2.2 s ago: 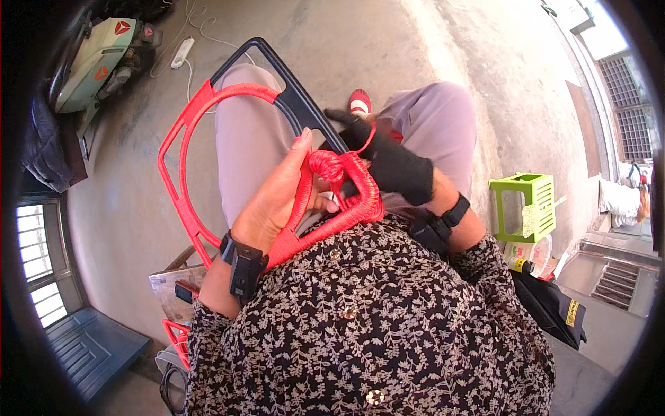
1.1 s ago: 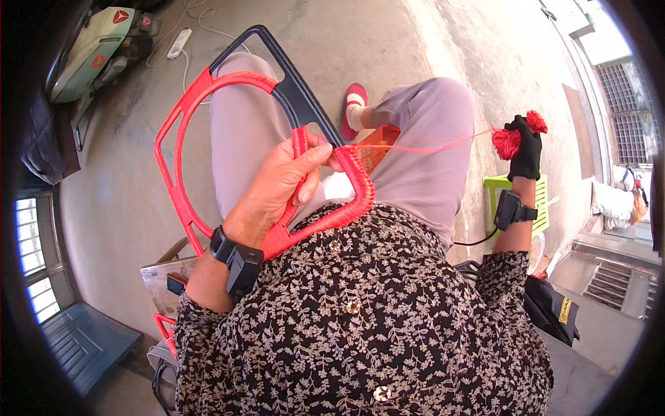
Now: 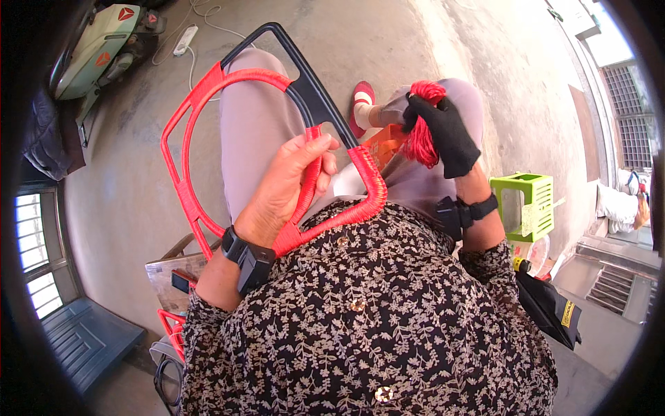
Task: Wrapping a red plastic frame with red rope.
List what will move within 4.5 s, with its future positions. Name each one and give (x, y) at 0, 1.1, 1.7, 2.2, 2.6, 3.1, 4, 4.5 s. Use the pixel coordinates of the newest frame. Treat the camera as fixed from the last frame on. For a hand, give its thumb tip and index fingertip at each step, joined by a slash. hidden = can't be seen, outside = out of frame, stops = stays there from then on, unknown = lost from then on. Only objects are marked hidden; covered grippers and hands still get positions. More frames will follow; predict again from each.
bundle of red rope: (422, 125) (322, 144) (534, 143) (401, 152) (440, 133) (513, 135) (337, 169) (436, 95)
left hand: (320, 135)/(334, 146) (344, 176)/(342, 137) (339, 147)/(338, 135) (348, 148)/(342, 145) (339, 138)/(341, 154) (316, 127)/(327, 147) (307, 129)/(339, 134) (338, 141)/(344, 141)
right hand: (405, 102)/(400, 101) (359, 187)/(343, 158) (558, 140)/(546, 121) (375, 150)/(376, 155) (442, 102)/(427, 100) (518, 129)/(504, 117) (363, 164)/(351, 102) (441, 105)/(438, 77)

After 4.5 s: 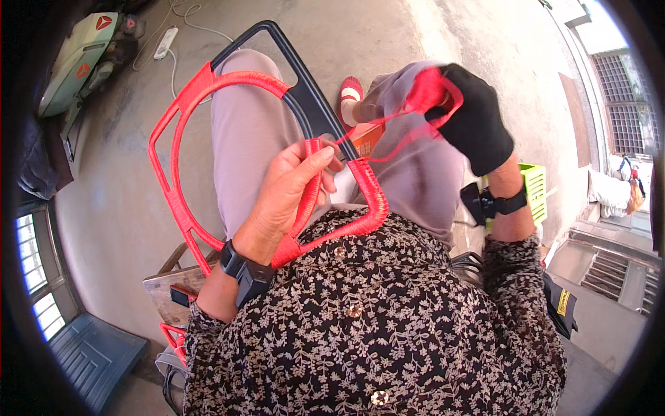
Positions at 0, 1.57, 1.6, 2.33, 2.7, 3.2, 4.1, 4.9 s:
bundle of red rope: (428, 94) (425, 143) (424, 143) (289, 137) (306, 148) (346, 146) (527, 127) (426, 126)
left hand: (326, 148)/(332, 146) (340, 159)/(336, 163) (341, 160)/(336, 163) (308, 142)/(319, 129) (350, 186)/(341, 149) (348, 189)/(344, 141) (341, 152)/(336, 141) (336, 148)/(328, 151)
right hand: (433, 104)/(430, 75) (422, 112)/(417, 119) (420, 113)/(415, 121) (366, 141)/(346, 123) (349, 184)/(338, 166) (418, 106)/(401, 91) (524, 104)/(511, 94) (425, 97)/(405, 98)

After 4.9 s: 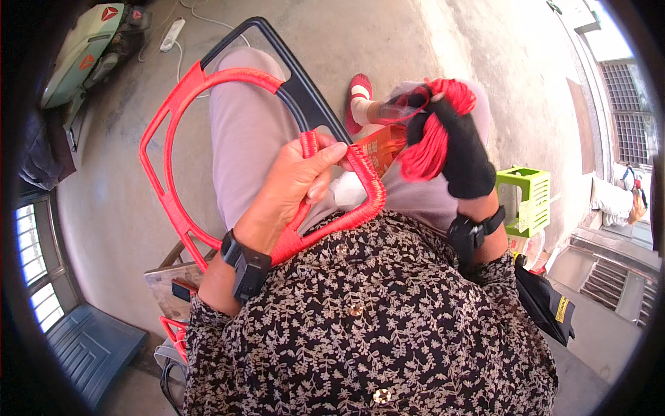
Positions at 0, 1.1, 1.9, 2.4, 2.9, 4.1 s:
bundle of red rope: (434, 130) (333, 186) (467, 98) (387, 160) (398, 142) (467, 185)
left hand: (344, 148)/(335, 151) (302, 132)/(329, 158) (327, 143)/(339, 158) (326, 134)/(333, 134) (338, 146)/(337, 150) (353, 141)/(347, 152)
right hand: (435, 101)/(414, 100) (399, 107)/(403, 66) (474, 90)/(473, 75) (371, 160)/(364, 151) (375, 126)/(371, 131) (443, 174)/(434, 153)

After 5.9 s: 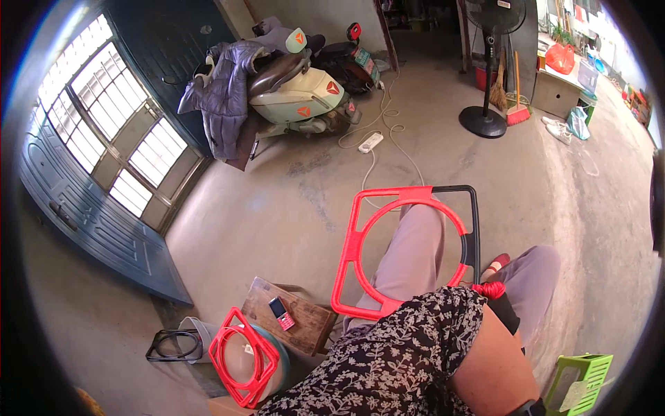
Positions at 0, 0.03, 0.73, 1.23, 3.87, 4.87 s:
black plastic frame partly wrapped in red: (409, 251) (409, 250) (405, 252) (407, 253) (398, 253) (400, 261)
bundle of red rope: (489, 290) (490, 290) (488, 288) (489, 290) (476, 305) (468, 317)
right hand: (476, 298)/(476, 296) (477, 298)/(476, 296) (477, 298)/(473, 294) (477, 298)/(473, 296) (474, 297)/(471, 293) (462, 308)/(460, 307)

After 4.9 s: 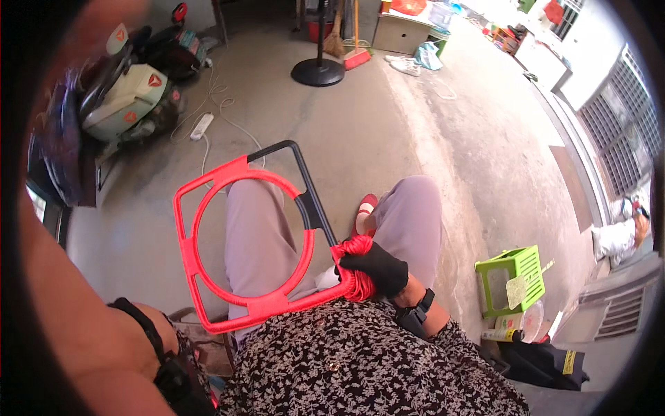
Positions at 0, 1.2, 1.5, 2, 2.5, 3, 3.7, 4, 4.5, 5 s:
black plastic frame partly wrapped in red: (253, 237) (260, 219) (261, 227) (259, 228) (267, 227) (270, 228) (271, 227) (274, 226) (265, 226) (265, 228)
bundle of red rope: (355, 267) (360, 252) (367, 262) (482, 228) (414, 192) (327, 228) (345, 238) (346, 239) (486, 241) (381, 242)
left hand: (165, 220)/(130, 17) (236, 168)/(174, 70) (289, 215)/(274, 188) (332, 241)/(322, 247) (319, 226)/(332, 237) (333, 253)/(334, 229) (344, 267)/(338, 239) (341, 261)/(342, 237) (337, 245)/(337, 235) (341, 246)/(333, 245)
right hand: (343, 260)/(341, 260) (349, 244)/(350, 246) (353, 257)/(351, 254) (495, 204)/(478, 198) (425, 187)/(426, 173) (357, 233)/(347, 231) (369, 229)/(361, 221) (365, 225)/(348, 224) (501, 224)/(495, 224) (359, 244)/(358, 246)

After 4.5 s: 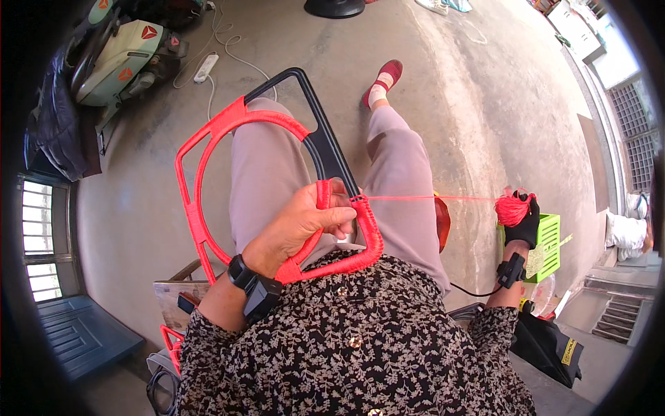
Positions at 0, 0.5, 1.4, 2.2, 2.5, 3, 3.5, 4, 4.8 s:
bundle of red rope: (512, 209) (406, 207) (491, 199) (353, 223) (345, 216) (448, 211) (446, 131) (440, 199) (392, 225)
left hand: (354, 210)/(354, 196) (359, 211)/(349, 208) (319, 172)/(333, 191) (332, 175)/(359, 206) (324, 176)/(353, 202) (349, 195)/(356, 209) (356, 197)/(362, 223) (347, 189)/(354, 213) (343, 189)/(347, 191)
right hand: (530, 195)/(524, 193) (380, 208)/(379, 209) (500, 204)/(489, 185) (393, 193)/(394, 150) (356, 236)/(350, 183) (433, 200)/(433, 188) (464, 112)/(457, 113) (426, 163)/(403, 163) (379, 216)/(370, 207)

